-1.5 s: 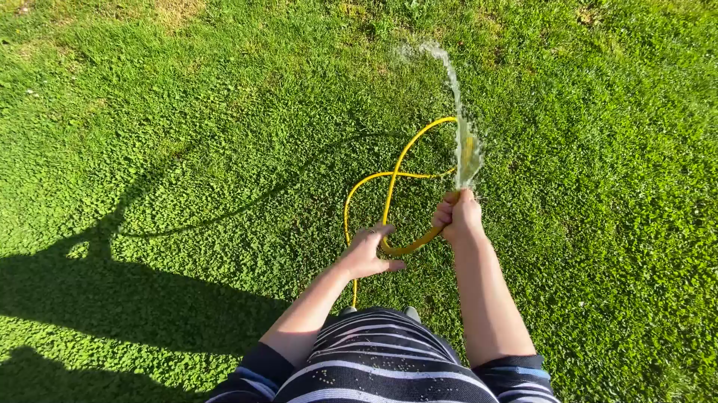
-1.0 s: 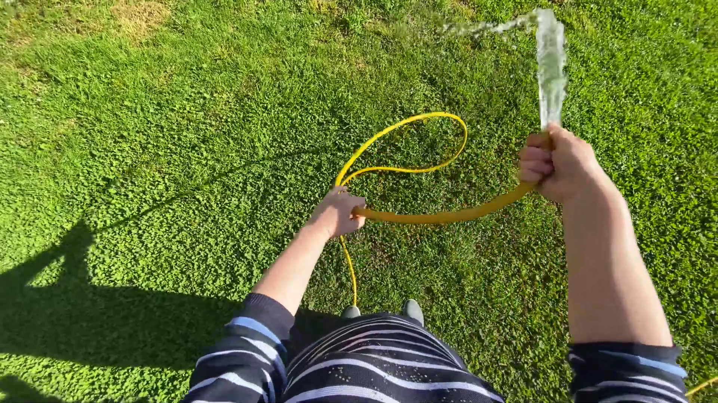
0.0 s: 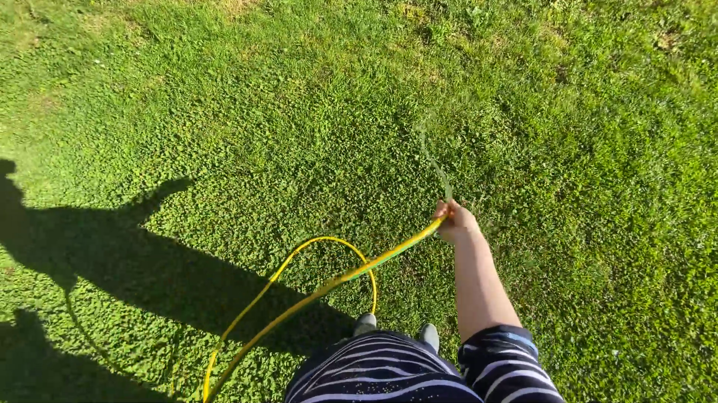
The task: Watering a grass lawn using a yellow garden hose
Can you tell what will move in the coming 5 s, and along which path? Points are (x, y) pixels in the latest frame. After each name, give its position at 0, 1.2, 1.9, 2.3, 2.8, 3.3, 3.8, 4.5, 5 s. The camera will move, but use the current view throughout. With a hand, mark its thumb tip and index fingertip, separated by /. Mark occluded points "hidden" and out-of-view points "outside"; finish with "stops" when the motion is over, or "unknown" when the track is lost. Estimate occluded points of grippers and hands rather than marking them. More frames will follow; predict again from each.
yellow garden hose: (320, 292) (388, 268) (398, 258) (403, 237) (403, 238) (407, 242) (403, 240) (402, 244) (393, 226)
left hand: (170, 376)/(165, 382) (391, 219)/(392, 212) (415, 196)/(412, 187) (417, 192)/(414, 183) (421, 184)/(416, 172) (430, 193)/(424, 175) (422, 194)/(416, 177) (423, 197)/(419, 183) (395, 212)/(389, 201)
right hand: (451, 200)/(443, 202) (525, 241)/(513, 252) (531, 259)/(520, 271) (546, 259)/(532, 270) (541, 259)/(532, 264) (546, 254)/(530, 258) (545, 277)/(537, 277) (552, 282)/(538, 282) (544, 243)/(526, 249)

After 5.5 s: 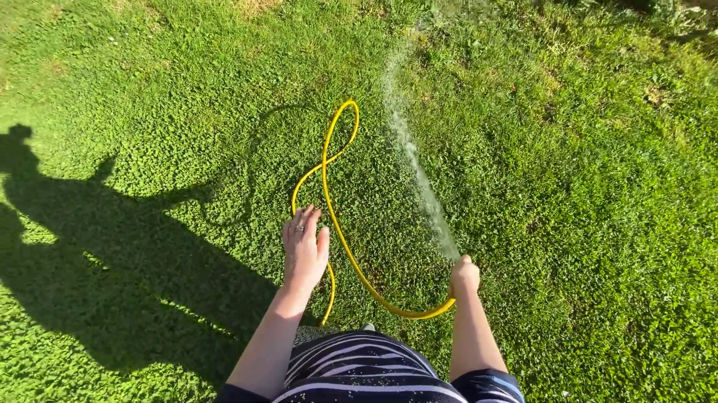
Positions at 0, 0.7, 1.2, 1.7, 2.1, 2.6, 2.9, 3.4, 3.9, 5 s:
yellow garden hose: (341, 236) (327, 228) (330, 229) (344, 233) (341, 243) (350, 240) (356, 248) (361, 252) (353, 252) (349, 261)
left hand: (325, 226)/(320, 213) (284, 210)/(280, 197) (299, 207)/(295, 193) (318, 205)/(316, 193) (330, 204)/(328, 191) (342, 208)/(340, 195) (352, 211)/(351, 198) stops
right hand: (463, 262)/(458, 269) (406, 244)/(400, 257) (421, 256)/(419, 269) (448, 275)/(450, 283) (456, 287)/(454, 294) (472, 306)/(471, 311) (477, 294)/(475, 296) (482, 264)/(473, 270) (480, 280)/(468, 284) (480, 302)/(468, 299)

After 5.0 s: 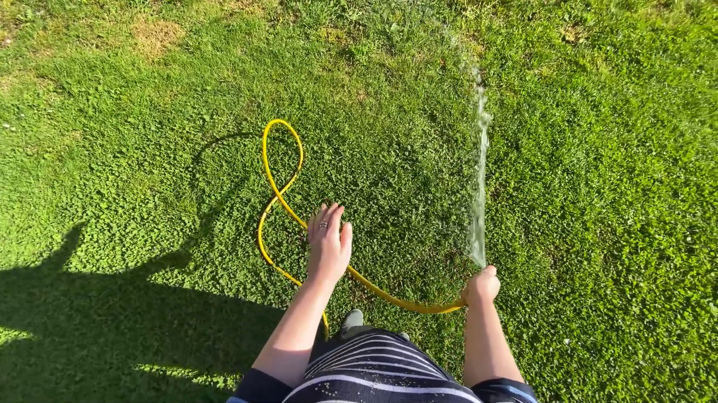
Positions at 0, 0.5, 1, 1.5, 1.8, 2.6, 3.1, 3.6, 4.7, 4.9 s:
yellow garden hose: (353, 273) (355, 270) (355, 264) (355, 259) (354, 259) stops
left hand: (350, 222)/(345, 209) (356, 216)/(351, 204) (352, 212)/(348, 200) (352, 210)/(348, 198) (352, 209)/(349, 197) stops
right hand: (488, 274)/(476, 275) (496, 274)/(483, 277) (489, 267)/(478, 272) (491, 275)/(486, 279) (501, 279)/(491, 280) (500, 285)/(488, 285) (488, 278)/(479, 280) (495, 280)/(486, 283) stops

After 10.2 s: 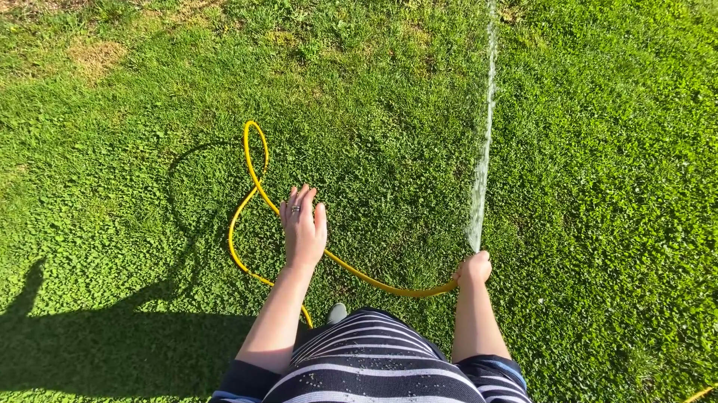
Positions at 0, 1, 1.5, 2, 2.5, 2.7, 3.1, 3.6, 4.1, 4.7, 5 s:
yellow garden hose: (332, 257) (334, 257) (333, 256) (333, 256) (332, 256) (332, 259) (329, 272) (332, 258) (333, 251) stops

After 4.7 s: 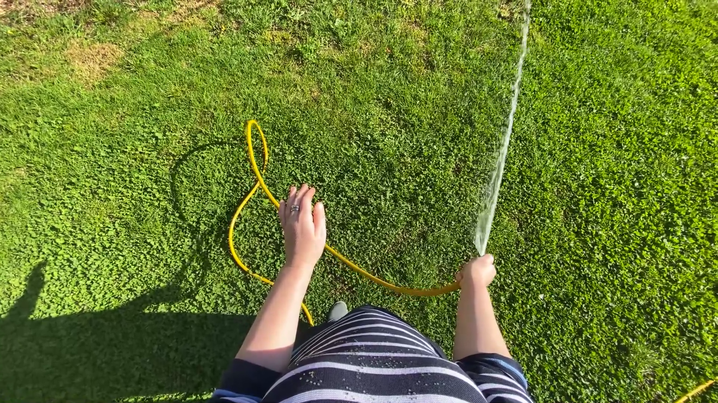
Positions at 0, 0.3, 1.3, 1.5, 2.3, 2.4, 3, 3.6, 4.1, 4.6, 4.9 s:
yellow garden hose: (333, 252) (333, 248) (332, 262) (334, 255) (334, 252) (334, 254) (326, 270) (326, 269) (327, 265) stops
right hand: (481, 263)/(472, 264) (490, 257)/(477, 260) (470, 252)/(459, 262) (477, 257)/(470, 262) (477, 255)/(470, 261) (474, 253)/(465, 258) (468, 261)/(458, 269) (467, 259)/(454, 267) (463, 253)/(451, 265) stops

